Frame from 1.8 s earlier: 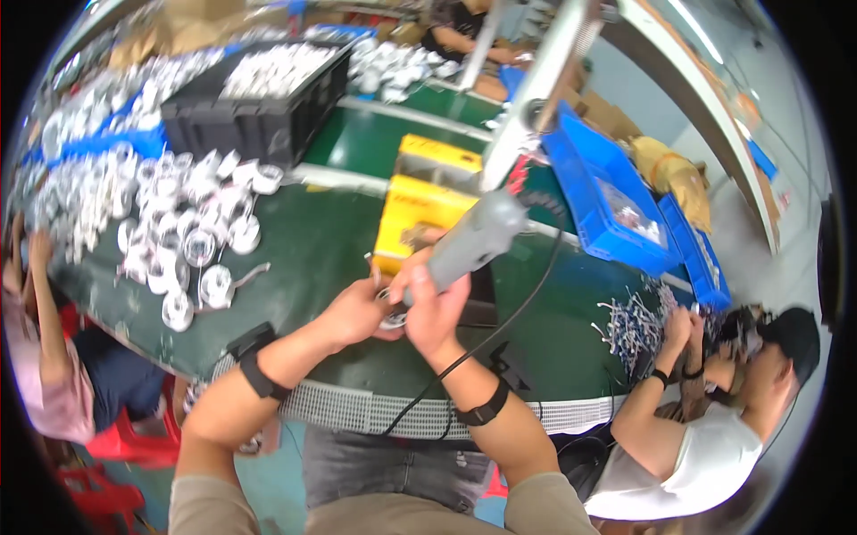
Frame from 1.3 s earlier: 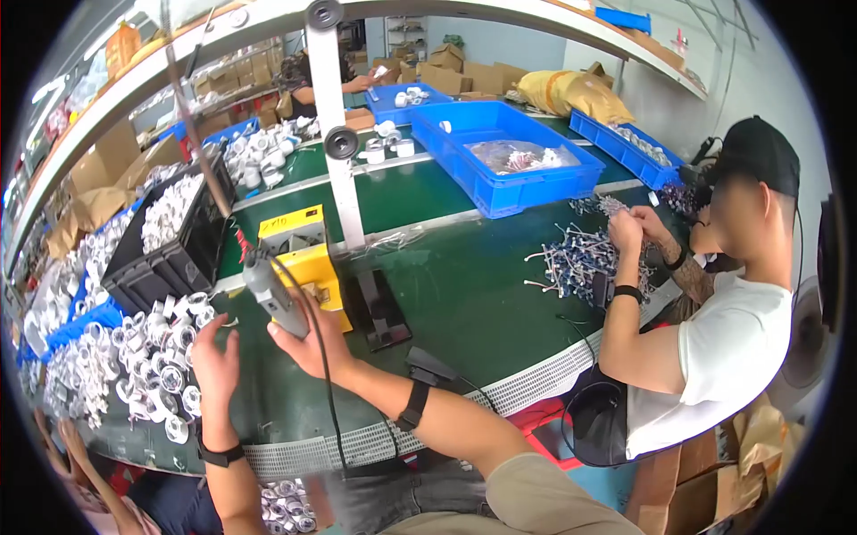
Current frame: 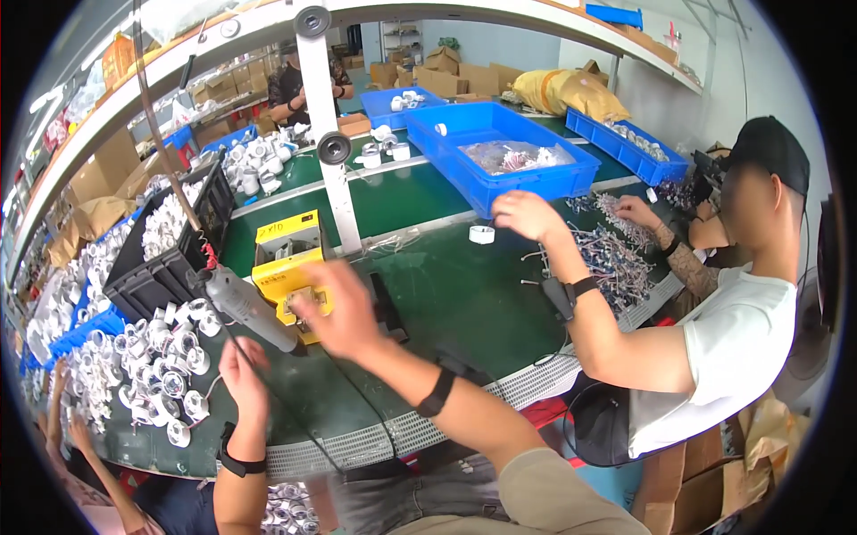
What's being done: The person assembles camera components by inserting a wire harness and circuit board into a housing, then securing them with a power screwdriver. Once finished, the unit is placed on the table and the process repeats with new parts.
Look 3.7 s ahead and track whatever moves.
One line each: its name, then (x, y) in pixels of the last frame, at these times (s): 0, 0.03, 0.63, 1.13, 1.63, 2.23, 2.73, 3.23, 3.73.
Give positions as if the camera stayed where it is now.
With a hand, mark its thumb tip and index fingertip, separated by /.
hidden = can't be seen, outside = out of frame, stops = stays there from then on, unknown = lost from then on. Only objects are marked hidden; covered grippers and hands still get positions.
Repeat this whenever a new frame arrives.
white round camera housing with wires: (482, 234) (482, 234) (472, 253) (342, 364) (328, 360) (324, 360) (332, 364) (328, 357) (323, 358)
left hand: (245, 340)/(258, 352) (255, 344)/(270, 360) (368, 363)/(368, 370) (359, 347)/(376, 339) (338, 346)/(345, 333) (318, 341)/(346, 343) (335, 330)/(363, 334) (329, 342)/(343, 330) (319, 348)/(336, 330)
right hand: (302, 297)/(314, 268) (319, 279)/(332, 257) (470, 252)/(476, 241) (361, 371)/(335, 321) (371, 322)/(368, 335) (353, 369)/(359, 367) (378, 350)/(368, 334) (370, 341)/(363, 332) (349, 361)/(345, 350)

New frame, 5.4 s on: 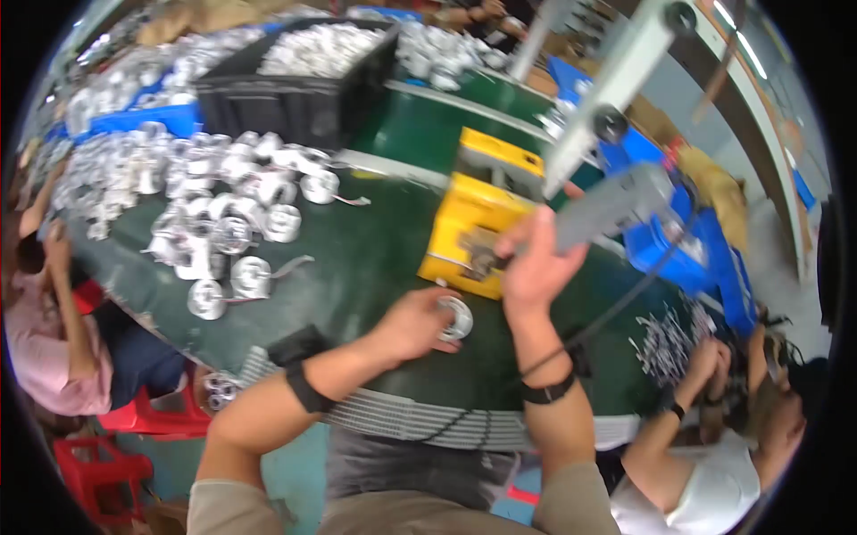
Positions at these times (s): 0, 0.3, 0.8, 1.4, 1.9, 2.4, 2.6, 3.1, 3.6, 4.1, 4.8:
gray power screwdriver: (600, 211) (597, 217) (585, 209) (555, 248) (539, 252) (476, 229) stops
white round camera housing with wires: (453, 318) (453, 322) (448, 313) (447, 309) (447, 309) (394, 263) (372, 243) (316, 193) stops
white round camera housing with wires: hidden hidden hidden (625, 289) (625, 289) (629, 279) (630, 277) (490, 342) (488, 340) (461, 342) (480, 347)
left hand: (452, 314)/(462, 301) (456, 315)/(463, 308) (450, 308)/(457, 298) (449, 301)/(459, 295) (454, 296)/(461, 294) (322, 210)/(279, 183) (442, 290)/(431, 296) (496, 329)/(506, 321) (492, 353)/(499, 324) (449, 292)/(469, 329) (449, 304)/(463, 319)
right hand: (546, 207)/(565, 184) (549, 210)/(566, 186) (529, 210)/(543, 188) (497, 255)/(514, 224) (477, 265)/(489, 237) (616, 250)/(637, 261) (619, 273)/(636, 271) (475, 362)/(494, 305) (515, 342)/(508, 335) (476, 355)/(479, 356) (471, 352)/(480, 332)

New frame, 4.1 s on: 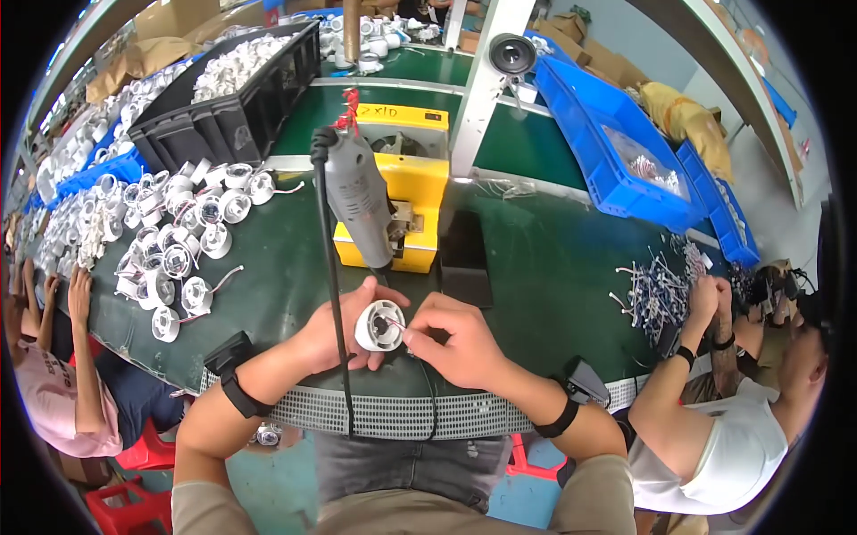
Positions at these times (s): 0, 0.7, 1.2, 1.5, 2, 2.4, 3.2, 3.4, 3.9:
gray power screwdriver: (358, 198) (358, 198) (358, 198) (358, 198) (358, 198) (358, 198) (332, 193) (463, 159) (461, 140)
white round camera housing with wires: (380, 325) (395, 328) (382, 308) (382, 306) (387, 308) (393, 317) (366, 312) (370, 297) (374, 296)
left hand: (367, 274)/(404, 309) (368, 287)/(396, 300) (341, 263)/(377, 276) (350, 276)/(382, 273) (371, 285)/(406, 265) (380, 302)/(414, 267) (377, 293)/(384, 287) (379, 289)/(386, 280) (377, 291)/(390, 281)
right hand: (408, 336)/(413, 336) (403, 333)/(406, 311) (413, 332)/(405, 309) (413, 322)/(412, 301) (416, 318)/(411, 303) (412, 320)/(420, 307) (330, 240)/(376, 176) (409, 185)/(452, 142) (422, 154)/(450, 128)

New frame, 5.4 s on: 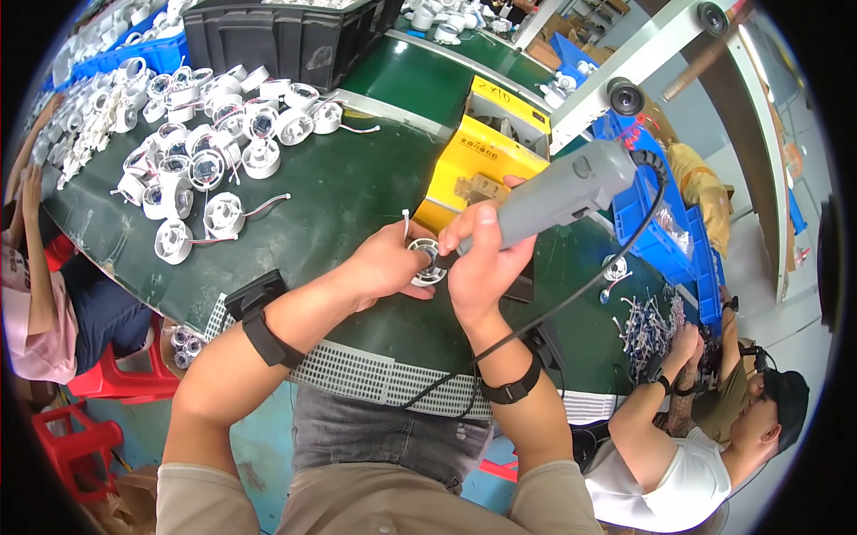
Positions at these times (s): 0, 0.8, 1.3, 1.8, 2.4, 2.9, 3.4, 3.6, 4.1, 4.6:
gray power screwdriver: (552, 198) (433, 141) (433, 141) (433, 141) (433, 141) (433, 141) (433, 141) (433, 141) (433, 141) (622, 173)
white round camera housing with wires: (615, 267) (609, 258) (456, 303) (438, 296) (448, 301) (450, 276) (464, 294) (462, 297) (444, 286) (427, 269)
left hand: (430, 253)/(434, 248) (389, 231)/(368, 243) (457, 286)/(467, 283) (441, 270)/(454, 270) (456, 284)/(472, 278) (441, 260)/(462, 255) (463, 294)/(488, 258) (465, 302)/(486, 250) (451, 289)/(454, 261) (432, 265)/(438, 252)
right hand: (488, 205)/(508, 175) (589, 258)/(626, 263) (456, 335)/(508, 238) (477, 307)/(472, 313) (466, 303)/(467, 305) (500, 296)/(508, 279) (472, 315)/(479, 293) (469, 310)/(486, 295) (473, 262)/(496, 228) (581, 168)/(598, 143)

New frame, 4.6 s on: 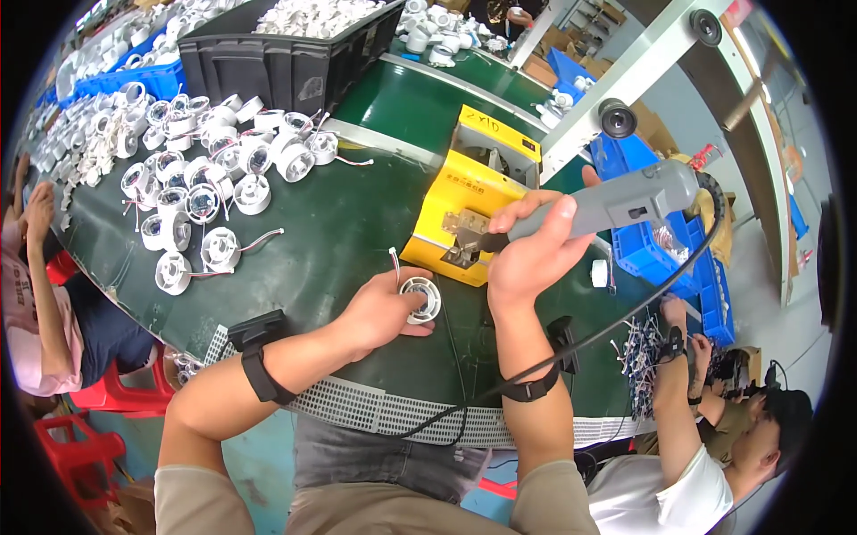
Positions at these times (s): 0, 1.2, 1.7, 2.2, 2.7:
gray power screwdriver: (609, 205) (552, 238) (646, 163) (599, 204) (592, 198)
right hand: (568, 200)/(587, 170) (506, 241)/(515, 207) (624, 142)/(637, 132) (578, 202)/(569, 168) (563, 197)/(555, 169)

